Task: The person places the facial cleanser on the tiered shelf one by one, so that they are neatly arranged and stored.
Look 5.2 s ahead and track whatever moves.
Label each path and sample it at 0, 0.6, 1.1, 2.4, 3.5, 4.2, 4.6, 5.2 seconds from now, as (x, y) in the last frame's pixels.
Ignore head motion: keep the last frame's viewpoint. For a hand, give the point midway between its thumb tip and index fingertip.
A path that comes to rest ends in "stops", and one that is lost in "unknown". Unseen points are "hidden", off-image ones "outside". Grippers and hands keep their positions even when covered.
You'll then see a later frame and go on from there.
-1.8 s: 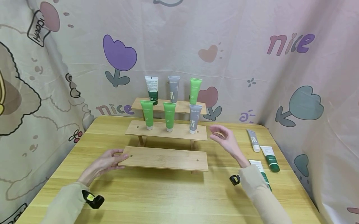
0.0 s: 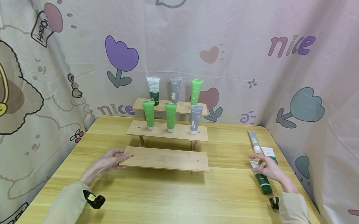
white and dark green cleanser tube: (261, 177) (261, 177) (260, 175) (243, 162) (234, 152) (225, 146) (217, 145) (199, 141)
right hand: (249, 166) (255, 170) (254, 169) (234, 159) (228, 147) (219, 142) (212, 142) (191, 138)

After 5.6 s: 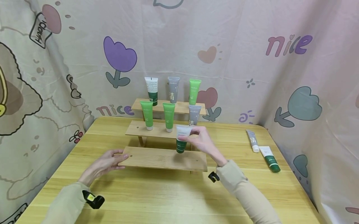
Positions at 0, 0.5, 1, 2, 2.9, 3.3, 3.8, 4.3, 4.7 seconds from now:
white and dark green cleanser tube: (182, 139) (170, 139) (158, 141) (146, 144) (143, 145) stops
right hand: (177, 138) (164, 137) (152, 139) (138, 144) (134, 145) (135, 147) (141, 146) (172, 146) (204, 141)

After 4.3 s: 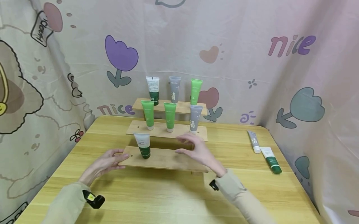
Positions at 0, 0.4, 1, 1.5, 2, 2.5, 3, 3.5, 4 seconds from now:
right hand: (173, 146) (205, 142) (234, 140) (241, 143) (241, 146) (241, 148) (242, 148) (245, 148) (248, 150)

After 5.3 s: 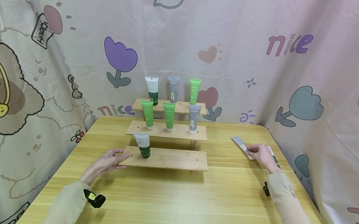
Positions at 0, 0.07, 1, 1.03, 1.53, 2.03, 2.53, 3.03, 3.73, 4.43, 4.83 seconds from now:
gray cleanser tube: (243, 147) (242, 147) (241, 150) (241, 150) (240, 150) (239, 147) (236, 144) (233, 141) (226, 139) (212, 138) (202, 139)
right hand: (245, 152) (245, 152) (243, 151) (243, 151) (241, 152) (240, 150) (237, 148) (231, 146) (223, 142) (208, 144) (197, 145)

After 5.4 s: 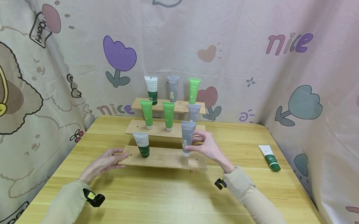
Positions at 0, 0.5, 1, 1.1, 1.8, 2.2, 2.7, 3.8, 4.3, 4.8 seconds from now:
gray cleanser tube: (187, 139) (176, 140) (170, 141) (170, 141) (167, 144) stops
right hand: (182, 144) (172, 145) (166, 145) (165, 146) (162, 149) (162, 149) (163, 149) (207, 136) (233, 131) (251, 137)

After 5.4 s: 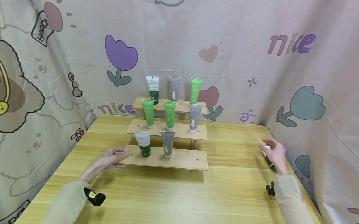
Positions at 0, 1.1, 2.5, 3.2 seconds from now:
white and dark green cleanser tube: (270, 162) (270, 159) (260, 157) (256, 150)
right hand: (261, 143) (265, 153) (259, 157) (254, 151)

